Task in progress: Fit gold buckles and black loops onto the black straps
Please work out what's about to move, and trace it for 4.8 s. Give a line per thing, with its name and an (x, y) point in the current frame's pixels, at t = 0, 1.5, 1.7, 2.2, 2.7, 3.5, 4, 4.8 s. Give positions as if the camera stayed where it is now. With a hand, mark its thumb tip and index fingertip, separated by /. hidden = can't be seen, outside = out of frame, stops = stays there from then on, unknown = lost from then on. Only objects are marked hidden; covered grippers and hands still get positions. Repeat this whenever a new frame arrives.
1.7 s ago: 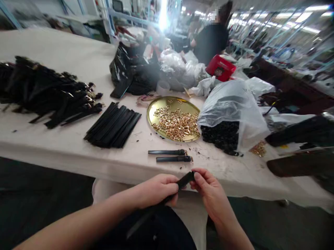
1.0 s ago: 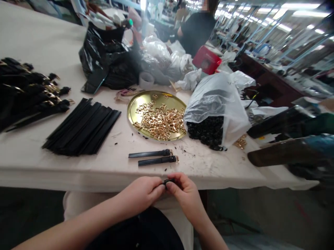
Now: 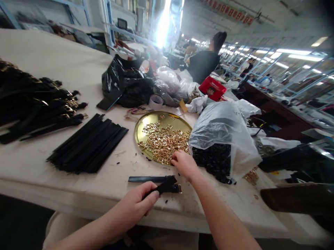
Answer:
black strap: (152, 194) (134, 213) (133, 215) (135, 229) (142, 241) (140, 240) (142, 240) (157, 219)
gold buckle: hidden (168, 215) (169, 225) (163, 227) (152, 236) (151, 235) (154, 237) hidden
left hand: (160, 193)/(158, 201) (141, 218)/(147, 215) (141, 221)/(146, 217) (138, 232)/(139, 240) (149, 249)/(157, 246) (153, 247)/(149, 248) (152, 241)/outside (171, 226)/(168, 229)
right hand: (173, 160)/(171, 161) (167, 223)/(161, 207) (166, 230)/(159, 213) (165, 229)/(161, 215) outside/(150, 223) (153, 239)/(152, 231) (160, 234)/(155, 235) (201, 226)/(194, 218)

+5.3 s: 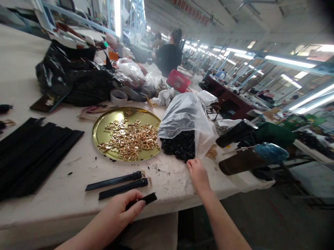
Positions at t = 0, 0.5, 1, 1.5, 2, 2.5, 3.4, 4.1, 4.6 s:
black strap: (131, 204) (125, 216) (124, 206) (127, 212) (120, 212) (119, 240) outside outside outside
gold buckle: hidden hidden (138, 196) (140, 204) (133, 203) (137, 233) outside outside outside
small black loop: hidden (185, 163) (162, 189) (148, 202) (141, 209) (128, 248) outside outside hidden
left hand: (146, 202)/(143, 209) (141, 215)/(136, 224) (136, 208)/(135, 213) (132, 214)/(134, 219) (131, 209)/(129, 206) outside/(130, 233) outside outside outside
right hand: (188, 164)/(185, 165) (187, 168)/(184, 165) (161, 193)/(159, 196) (140, 211)/(142, 201) (146, 214)/(136, 214) outside/(131, 235) outside outside outside

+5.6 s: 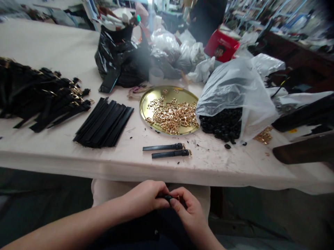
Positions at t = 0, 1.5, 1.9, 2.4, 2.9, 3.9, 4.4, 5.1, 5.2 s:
black strap: (164, 197) (155, 142) stops
black strap: hidden (174, 165) (176, 185) (172, 171) (173, 167) (171, 176) (174, 171) stops
gold buckle: (177, 199) (178, 140) stops
small black loop: hidden hidden hidden (218, 148) (193, 158) (189, 166) (189, 160) (187, 163) (185, 165)
left hand: (167, 204)/(168, 199) (155, 162)/(155, 157) (172, 162)/(173, 162) (173, 158)/(175, 156) (177, 166)/(179, 176) (174, 177)/(176, 187) (179, 172)/(180, 182) (176, 172)/(176, 184) (177, 171)/(177, 181)
right hand: (173, 200)/(170, 200) (189, 182)/(188, 171) (211, 167)/(209, 159) (216, 151)/(217, 150) (197, 157)/(195, 159) (196, 165)/(193, 165) (191, 161)/(190, 156) (191, 164)/(189, 159) (188, 165)/(186, 160)

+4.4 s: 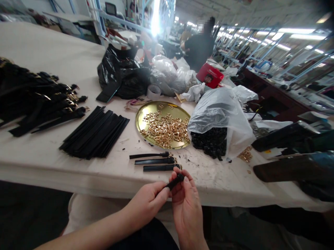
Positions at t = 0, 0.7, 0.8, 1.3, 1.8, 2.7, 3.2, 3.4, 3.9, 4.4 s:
black strap: (166, 188) (165, 187) (166, 186) (159, 178) (160, 161) (158, 165) (148, 150) (145, 153) (161, 177) (162, 175)
gold buckle: hidden hidden hidden hidden hidden hidden (174, 134) (173, 139) (173, 174) (177, 178)
small black loop: (181, 177) (179, 180) (177, 181) (167, 176) hidden hidden hidden hidden hidden hidden
left hand: (171, 189)/(172, 200) (169, 189)/(167, 202) (169, 188)/(169, 199) (167, 176)/(163, 162) (164, 161)/(165, 154) (163, 163)/(165, 165) (150, 148)/(146, 160) (149, 149)/(150, 160) (173, 180)/(168, 185) (167, 174)/(166, 183)
right hand: (184, 178)/(183, 173) (183, 181)/(181, 176) (180, 182)/(179, 176) (169, 180)/(171, 176) (164, 162)/(163, 157) (163, 162)/(164, 169) (175, 135)/(174, 134) (172, 139)/(175, 141) (174, 176)/(174, 175) (179, 179)/(179, 177)

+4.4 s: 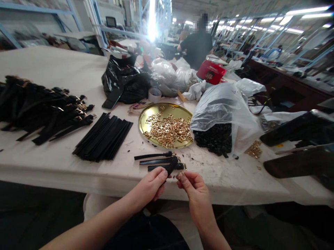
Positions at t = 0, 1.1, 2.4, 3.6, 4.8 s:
black strap: (164, 173) (168, 193) (164, 188) (170, 176) (158, 188)
gold buckle: (180, 176) (178, 190) (170, 186) (177, 176) (167, 184)
small black loop: hidden hidden hidden (216, 149) (179, 185)
left hand: (169, 172)/(169, 181) (169, 195)/(169, 202) (171, 189)/(170, 195) (178, 175)/(175, 182) (166, 188)/(165, 194)
right hand: (181, 177)/(182, 175) (179, 193)/(178, 186) (174, 185)/(173, 186) (218, 147)/(221, 147) (182, 184)/(182, 181)

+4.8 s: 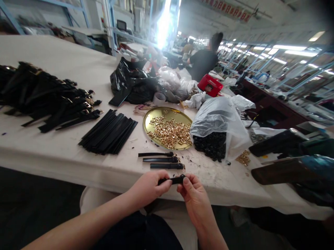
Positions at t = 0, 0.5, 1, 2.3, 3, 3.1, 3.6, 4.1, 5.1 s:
black strap: (163, 181) (162, 180) (165, 178) (164, 193) (164, 190) (166, 191) (163, 198) (159, 209) (158, 206)
gold buckle: (171, 178) (169, 176) (172, 177) (170, 185) (179, 184) (181, 185) (178, 194) (174, 211) (174, 206)
small black loop: (182, 179) (179, 177) (178, 179) (174, 194) (174, 193) (174, 188) (170, 195) hidden hidden
left hand: (170, 182)/(168, 188) (169, 179)/(167, 186) (172, 179)/(170, 185) (169, 188)/(167, 192) (171, 195)/(168, 193) (171, 196)/(171, 195) (166, 206)/(166, 198) (159, 215)/(158, 214) (157, 214)/(161, 204)
right hand: (185, 178)/(184, 177) (182, 179)/(181, 178) (180, 179)/(179, 176) (181, 193)/(173, 193) (178, 186)/(177, 190) (178, 185)/(178, 191) (171, 193)/(174, 194) (166, 211)/(166, 210) (167, 204)/(167, 205)

